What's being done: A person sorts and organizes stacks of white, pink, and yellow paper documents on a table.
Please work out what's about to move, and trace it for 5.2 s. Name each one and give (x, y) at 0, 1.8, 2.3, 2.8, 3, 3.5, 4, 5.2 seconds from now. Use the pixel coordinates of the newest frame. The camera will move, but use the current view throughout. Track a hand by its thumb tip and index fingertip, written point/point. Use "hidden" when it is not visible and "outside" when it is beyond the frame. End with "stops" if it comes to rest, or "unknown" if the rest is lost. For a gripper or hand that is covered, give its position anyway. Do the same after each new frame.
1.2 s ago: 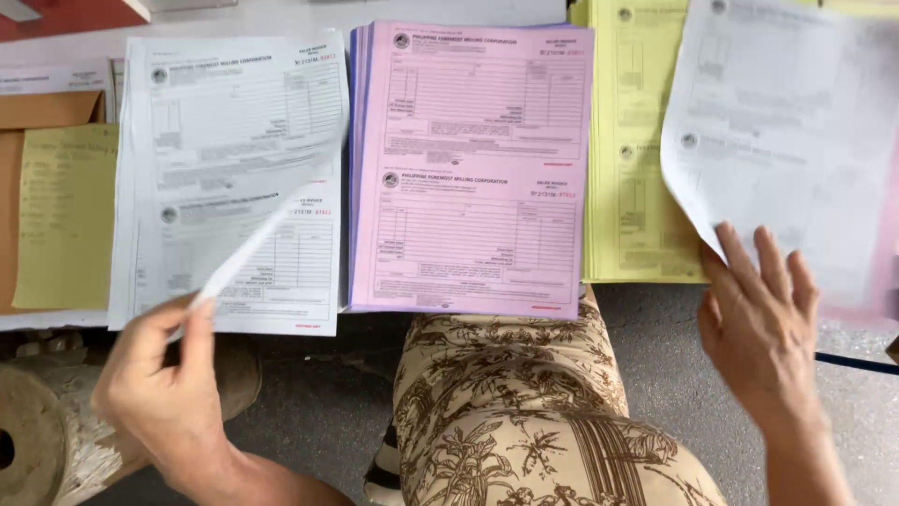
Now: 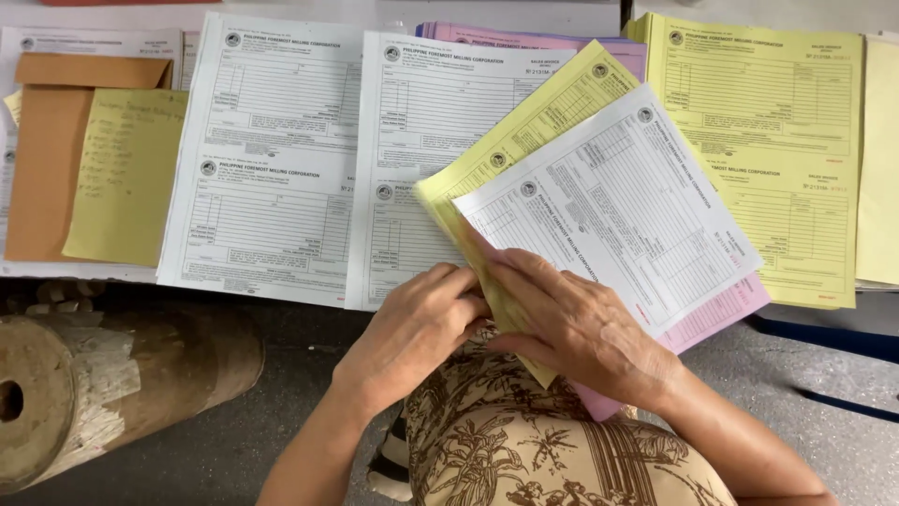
bundle of collated white, pink and yellow forms: (597, 225) hidden hidden (772, 153) (775, 163) (665, 143) (555, 136) hidden
white invoice sheet: (267, 162) (267, 162) (282, 171) (284, 167) (426, 169) (490, 174) hidden hidden
left hand: (477, 332)/(480, 309) (290, 310)/(272, 247) (261, 299)/(252, 290) (380, 272)/(400, 256) (483, 314)/(490, 289) (472, 323)/(476, 310) (523, 299)/(530, 259) (274, 294)/(275, 267)

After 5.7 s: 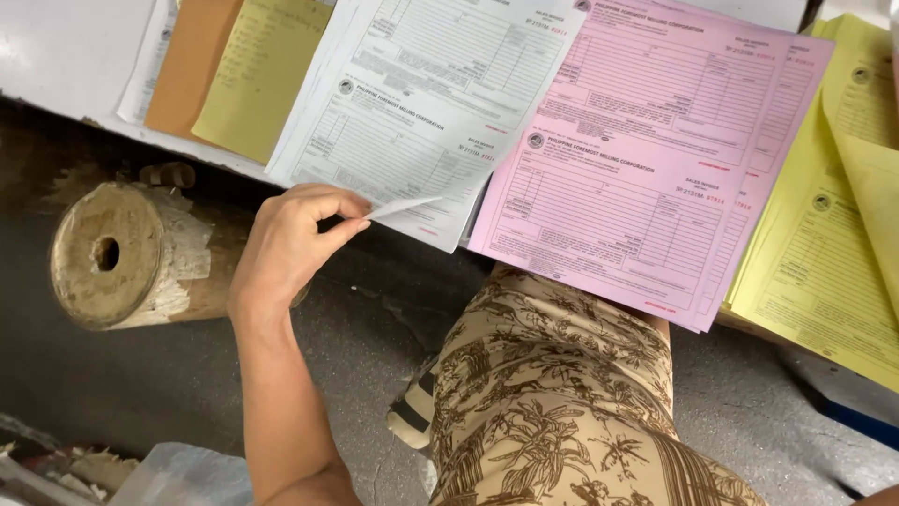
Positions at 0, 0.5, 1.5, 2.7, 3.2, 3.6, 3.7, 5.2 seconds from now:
bundle of collated white, pink and yellow forms: hidden outside (727, 187) hidden hidden hidden outside hidden
white invoice sheet: (428, 98) (481, 133) (614, 91) hidden hidden hidden hidden hidden
white invoice sheet: hidden hidden (403, 102) (403, 102) (407, 96) (483, 99) (532, 137) hidden
white invoice sheet: hidden hidden hidden hidden hidden hidden (378, 97) (420, 92)
left hand: (365, 221)/(356, 212) (534, 254)/(557, 239) (585, 300)/(589, 268) (364, 221)/(366, 192) (331, 182)/(324, 176) (535, 242)/(568, 226) (558, 276)/(609, 260) (346, 222)/(346, 203)

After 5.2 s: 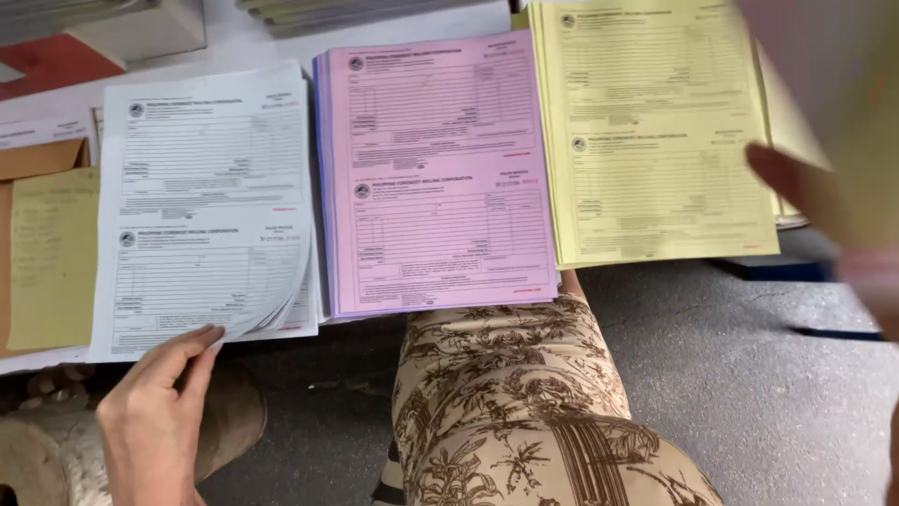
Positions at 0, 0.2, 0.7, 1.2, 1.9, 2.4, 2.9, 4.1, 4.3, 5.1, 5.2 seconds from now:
bundle of collated white, pink and yellow forms: hidden (696, 135) (705, 126) (453, 130) (799, 55) (677, 126) (712, 81) (579, 157) (566, 182) (574, 62) (591, 93)
white invoice sheet: (207, 211) (217, 240) (230, 207) (362, 244) hidden hidden hidden hidden hidden hidden hidden
left hand: (214, 350)/(207, 332) (230, 367)/(217, 355) (339, 297)/(361, 279) (425, 319)/(438, 307) (497, 101)/(498, 58) (530, 70)/(509, 22) (506, 41)/outside (474, 98)/(415, 45) (492, 159)/(489, 100) (411, 165)/(374, 93) (419, 181)/(329, 31)

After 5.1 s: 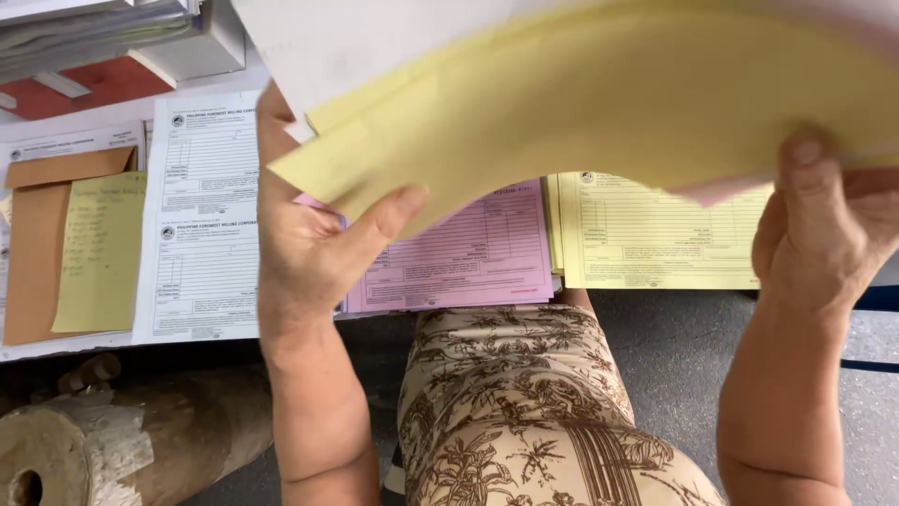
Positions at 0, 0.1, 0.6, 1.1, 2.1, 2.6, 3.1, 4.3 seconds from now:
bundle of collated white, pink and yellow forms: (562, 98) (573, 128) (571, 125) (521, 137) (555, 145) (751, 99) (783, 95) (783, 95)
left hand: (413, 187)/(381, 122) (418, 203)/(340, 69) (397, 159)/(377, 125) (367, 125)/(225, 55) (350, 176)/(322, 147) (410, 214)/(406, 192) (481, 240)/(439, 177) (489, 241)/(444, 181)
right hand: (789, 149)/(832, 107) (753, 137)/(830, 53) (701, 137)/(744, 51) (702, 122)/(816, 36) (708, 151)/(743, 122) (814, 114)/(831, 97) unknown

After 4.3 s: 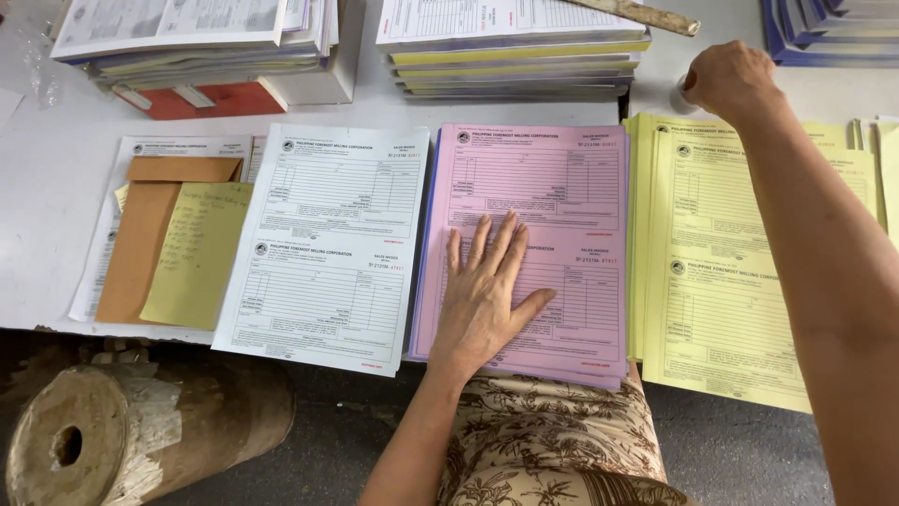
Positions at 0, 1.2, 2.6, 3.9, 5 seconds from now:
white invoice sheet: (326, 246) (326, 246) (326, 246) (326, 246) (262, 247)
left hand: (557, 298)/(521, 232) (589, 383)/(603, 353) (542, 177)/(558, 144) (412, 420)/(403, 408) (281, 389)/(280, 351)
right hand: (692, 94)/(695, 88) (595, 357)/(609, 362) (720, 288)/(774, 241) (443, 403)/(472, 406) (321, 319)/(288, 295)

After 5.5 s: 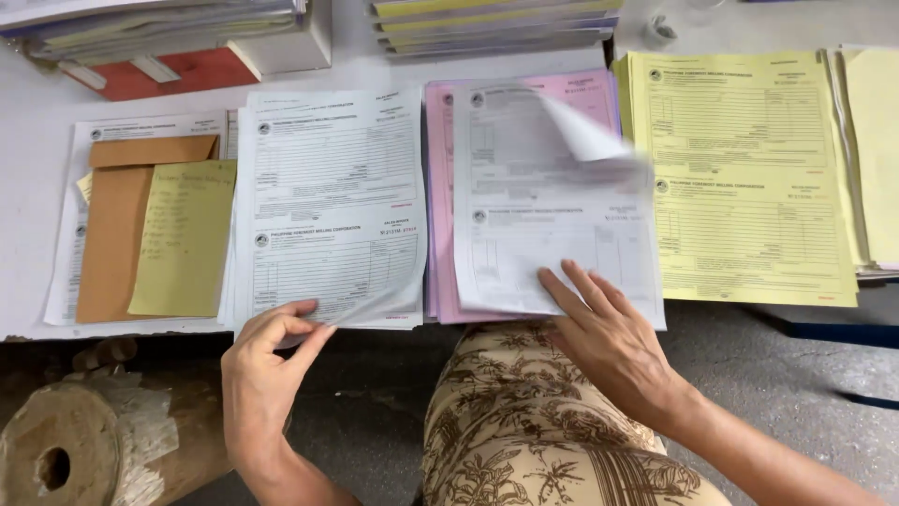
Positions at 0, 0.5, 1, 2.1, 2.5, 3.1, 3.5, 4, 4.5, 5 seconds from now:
small bundle of collated white, pink and yellow forms: hidden (559, 219) (804, 176) (526, 202) outside (798, 172) (806, 166) (516, 132) (787, 117) (736, 174)
white invoice sheet: (330, 208) (277, 183) (492, 189) hidden hidden hidden hidden hidden hidden hidden
white invoice sheet: hidden hidden (329, 208) (329, 208) (321, 184) (485, 178) (517, 190) hidden hidden hidden
white invoice sheet: hidden hidden hidden hidden hidden (351, 193) (351, 193) (351, 193) (351, 193) (368, 202)
left hand: (319, 324)/(305, 319) (308, 280)/(277, 259) (488, 326)/(497, 307) (390, 332)/(356, 273) (303, 291)/(296, 281) (511, 324)/(514, 294) (511, 318)/(506, 307) (531, 298)/(514, 269) (344, 333)/(342, 287) (313, 324)/(308, 313)
right hand: (554, 338)/(558, 322) (602, 285)/(602, 280) (783, 293)/(770, 293) (575, 269)/(569, 243) (783, 246)/(784, 210) (783, 298)/(793, 284) (768, 229)/(764, 185) (598, 221)/(591, 192) (722, 228)/(729, 222) (757, 273)/(765, 263)

